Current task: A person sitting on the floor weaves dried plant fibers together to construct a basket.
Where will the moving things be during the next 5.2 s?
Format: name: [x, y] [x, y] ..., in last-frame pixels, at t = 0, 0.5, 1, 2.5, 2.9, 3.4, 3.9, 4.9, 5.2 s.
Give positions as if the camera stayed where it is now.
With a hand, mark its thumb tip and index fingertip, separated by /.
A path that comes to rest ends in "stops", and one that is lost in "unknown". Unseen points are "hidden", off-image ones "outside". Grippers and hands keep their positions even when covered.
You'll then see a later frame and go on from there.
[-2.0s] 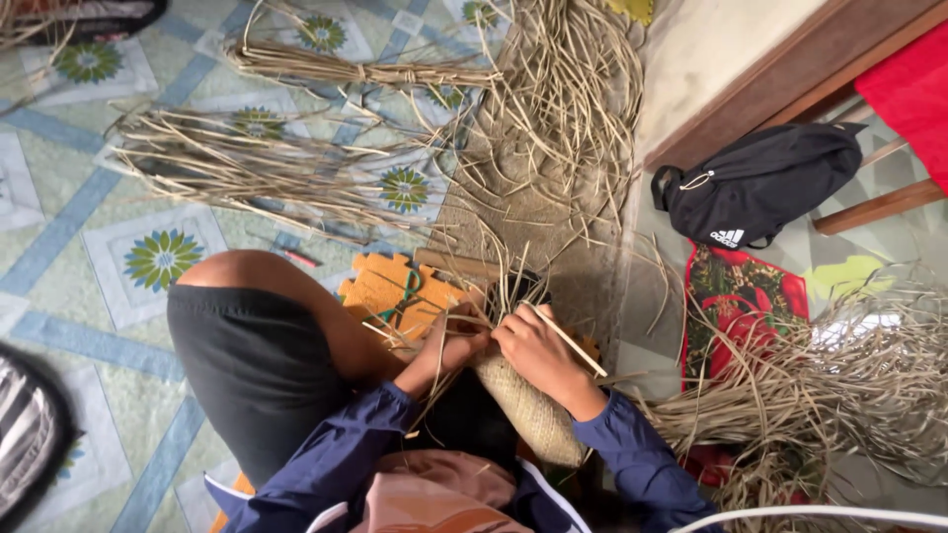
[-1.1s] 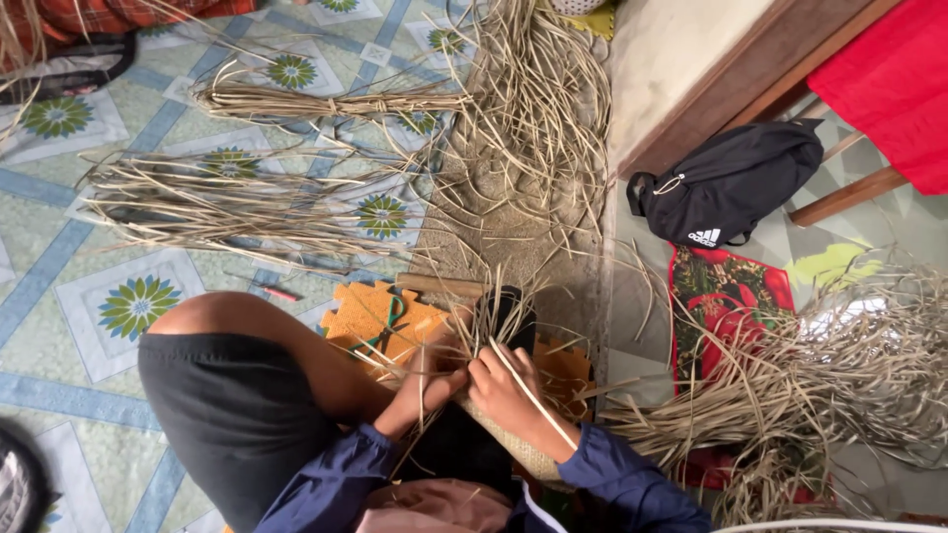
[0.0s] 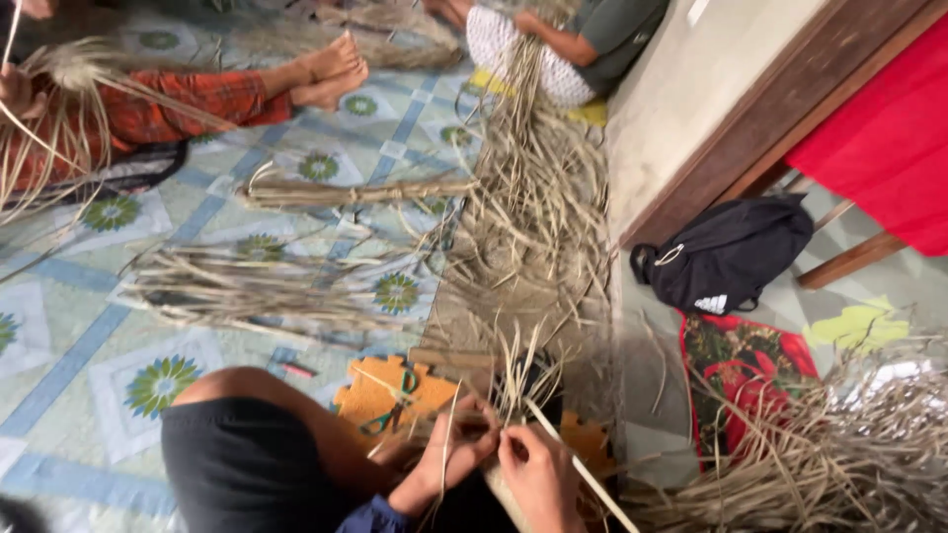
left hand: [495, 438]/[496, 424] [490, 412]/[492, 398] [491, 423]/[484, 409] [486, 418]/[475, 394] [485, 416]/[472, 397] [480, 424]/[465, 406] [475, 424]/[459, 402] [474, 430]/[458, 412] [476, 435]/[459, 415]
right hand: [507, 441]/[508, 439] [508, 421]/[506, 415] [509, 433]/[514, 434] [496, 413]/[504, 409] [498, 421]/[495, 416] [471, 453]/[470, 451] [489, 457]/[479, 429] [480, 436]/[478, 430] [485, 456]/[480, 435]

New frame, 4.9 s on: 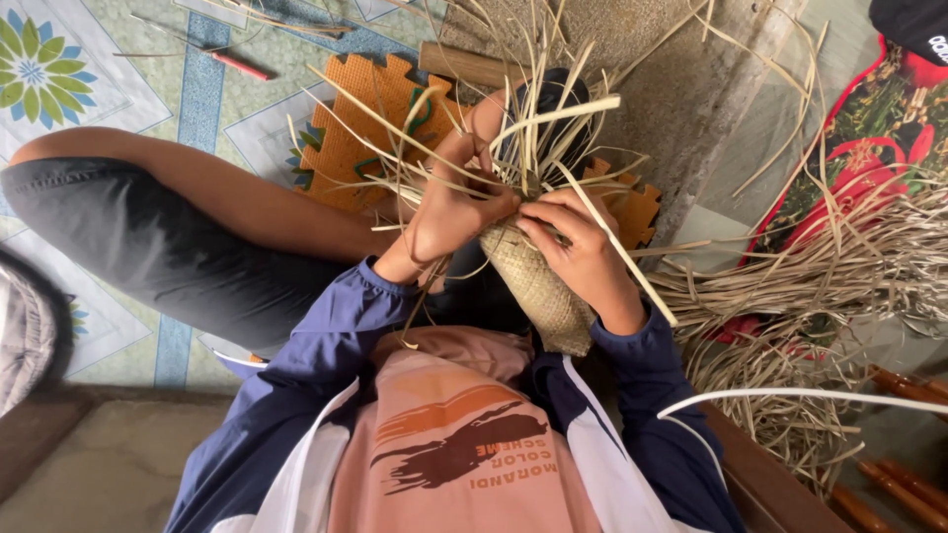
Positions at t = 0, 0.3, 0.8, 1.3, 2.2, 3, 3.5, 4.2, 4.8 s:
partly woven fiber basket: [530, 266] [528, 269] [528, 269] [539, 275] [536, 267] [548, 269] [538, 260] [547, 268] [543, 245]
left hand: [513, 198]/[492, 167] [513, 204]/[492, 170] [522, 203]/[501, 176] [533, 213]/[516, 185] [522, 214]/[502, 183] [528, 223]/[522, 189] [529, 196]/[518, 160] [546, 232]/[546, 164] [520, 178]/[499, 156]
right hand: [524, 218]/[522, 212] [525, 239]/[523, 215] [529, 212]/[525, 210] [537, 196]/[530, 194] [535, 220]/[538, 225] [534, 225]/[536, 223] [526, 224]/[534, 226] [544, 168]/[569, 171] outside

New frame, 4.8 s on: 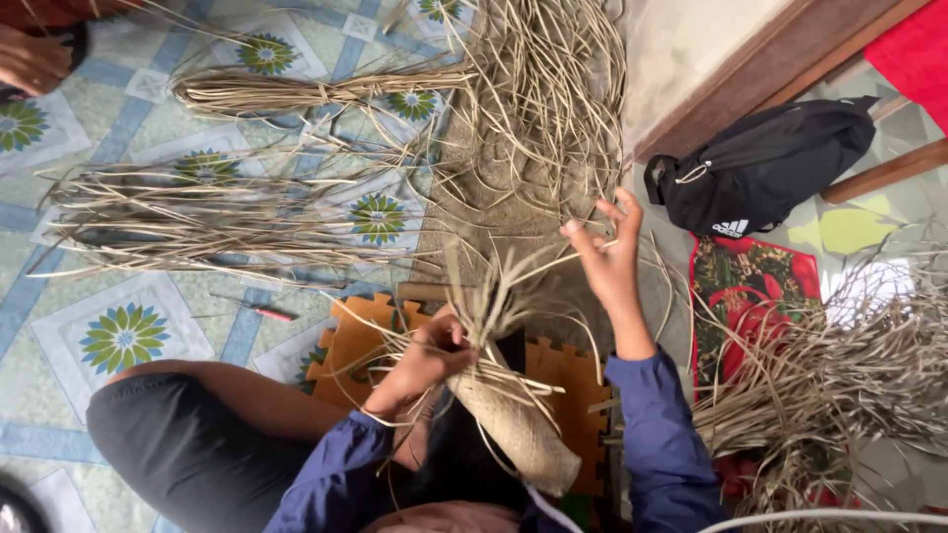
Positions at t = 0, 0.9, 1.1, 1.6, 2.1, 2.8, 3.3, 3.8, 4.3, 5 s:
partly woven fiber basket: [507, 412] [492, 391] [482, 391] [492, 406] [495, 412] [497, 416] [495, 416] [507, 414] stops
left hand: [477, 361]/[459, 347] [477, 345]/[473, 336] [422, 336]/[416, 326] [483, 367]/[477, 362] [498, 378]/[489, 375] [491, 374]/[491, 375] [479, 383]/[484, 375] [482, 380]/[487, 374] [482, 375]/[488, 369] [492, 380]/[490, 366]
right hand: [570, 226]/[618, 196] [473, 415]/[483, 385] [471, 416]/[478, 388] [470, 417]/[473, 390] [499, 384]/[493, 370] [498, 383]/[495, 372] [494, 385]/[493, 383] [479, 403]/[489, 404] [492, 384]/[489, 375] [495, 362]/[493, 368]

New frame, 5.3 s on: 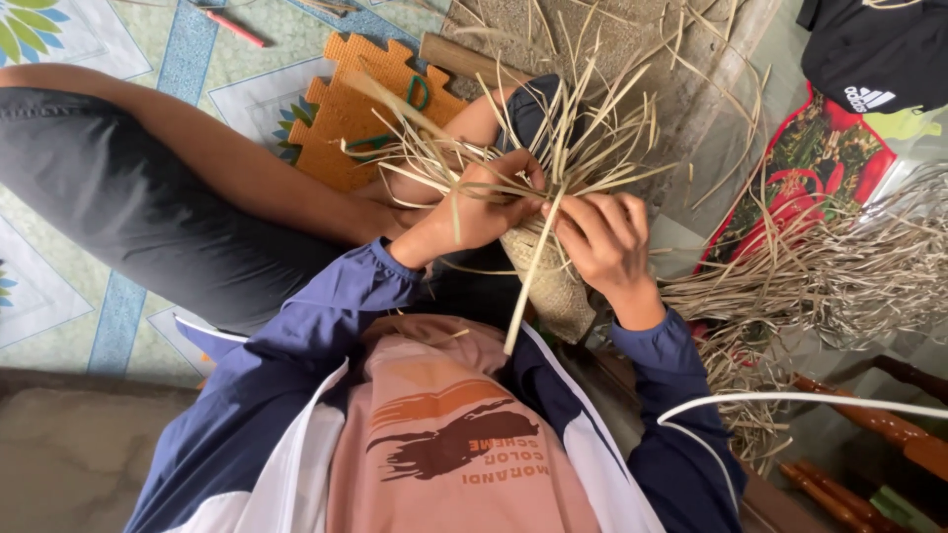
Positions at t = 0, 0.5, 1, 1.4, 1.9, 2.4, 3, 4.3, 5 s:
partly woven fiber basket: [545, 264] [544, 268] [550, 274] [552, 269] [551, 275] [492, 245] [369, 213] [390, 183] [394, 195]
left hand: [537, 207]/[540, 190] [540, 207]/[549, 179] [539, 214]/[559, 184] [536, 207]/[554, 168] [537, 200]/[537, 169] [471, 132]/[468, 97] [295, 128]/[266, 100] [319, 152]/[324, 118] [349, 155]/[353, 128]
right hand: [554, 206]/[555, 218] [549, 212]/[554, 210] [544, 215]/[557, 214] [542, 210]/[543, 209] [540, 205]/[544, 201] [553, 195]/[556, 191] [503, 183]/[502, 172] [351, 138]/[358, 142] [378, 118]/[383, 124]

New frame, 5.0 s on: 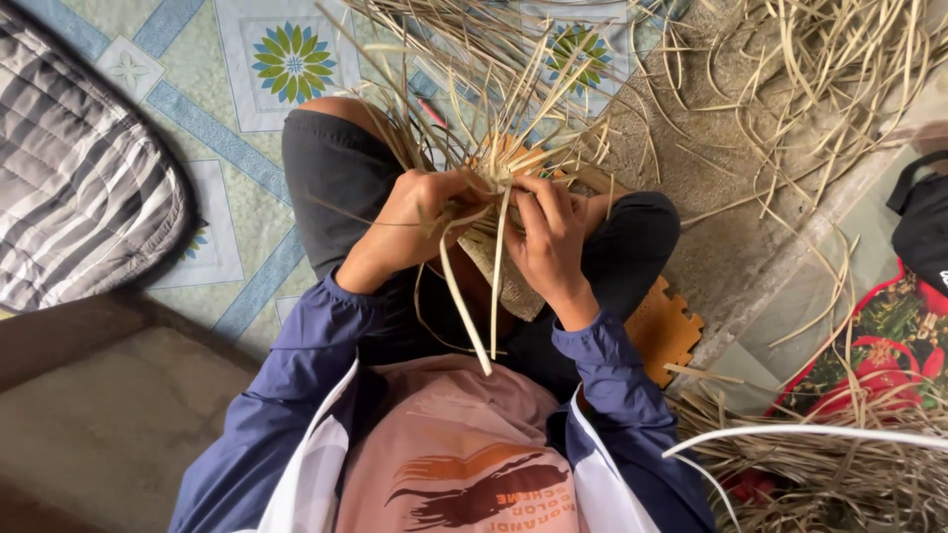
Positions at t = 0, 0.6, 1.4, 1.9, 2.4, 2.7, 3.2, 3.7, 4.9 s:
partly woven fiber basket: [501, 255] [522, 255] [539, 272] [536, 277] [537, 283] [522, 291] [528, 298] [550, 288] [535, 282]
left hand: [481, 216]/[491, 199] [513, 217]/[517, 208] [555, 207]/[566, 203] [540, 211]/[544, 204] [545, 224]/[551, 219] [537, 222]/[539, 217] [527, 219]/[538, 199] [552, 226]/[563, 210] [534, 231]/[537, 196]
right hand: [507, 200]/[510, 204] [531, 205]/[540, 213] [580, 208]/[579, 205] [567, 216]/[565, 221] [559, 223]/[560, 224] [550, 225]/[548, 229] [555, 222]/[553, 231] [569, 223]/[572, 232] [544, 231]/[552, 218]

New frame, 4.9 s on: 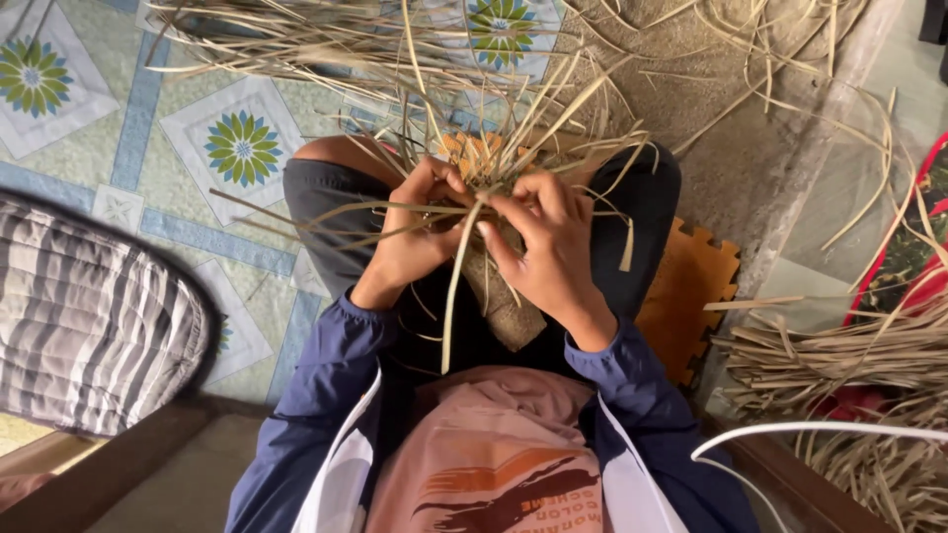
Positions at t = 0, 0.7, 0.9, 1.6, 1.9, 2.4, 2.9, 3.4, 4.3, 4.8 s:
left hand: [478, 223]/[464, 189] [475, 222]/[469, 201] [478, 226]/[474, 205] [477, 219]/[481, 205] [478, 223]/[481, 214] [473, 225]/[480, 214] [472, 229]/[474, 198] [465, 216]/[462, 180] [475, 220]/[467, 177] [482, 234]/[470, 189]
right hand: [482, 221]/[483, 205] [501, 207]/[504, 210] [496, 214]/[504, 214] [489, 201]/[501, 196] [483, 209]/[496, 215] [486, 221]/[495, 217] [478, 209]/[494, 211] [465, 229]/[475, 237] [473, 228]/[483, 232] [480, 215]/[493, 217]

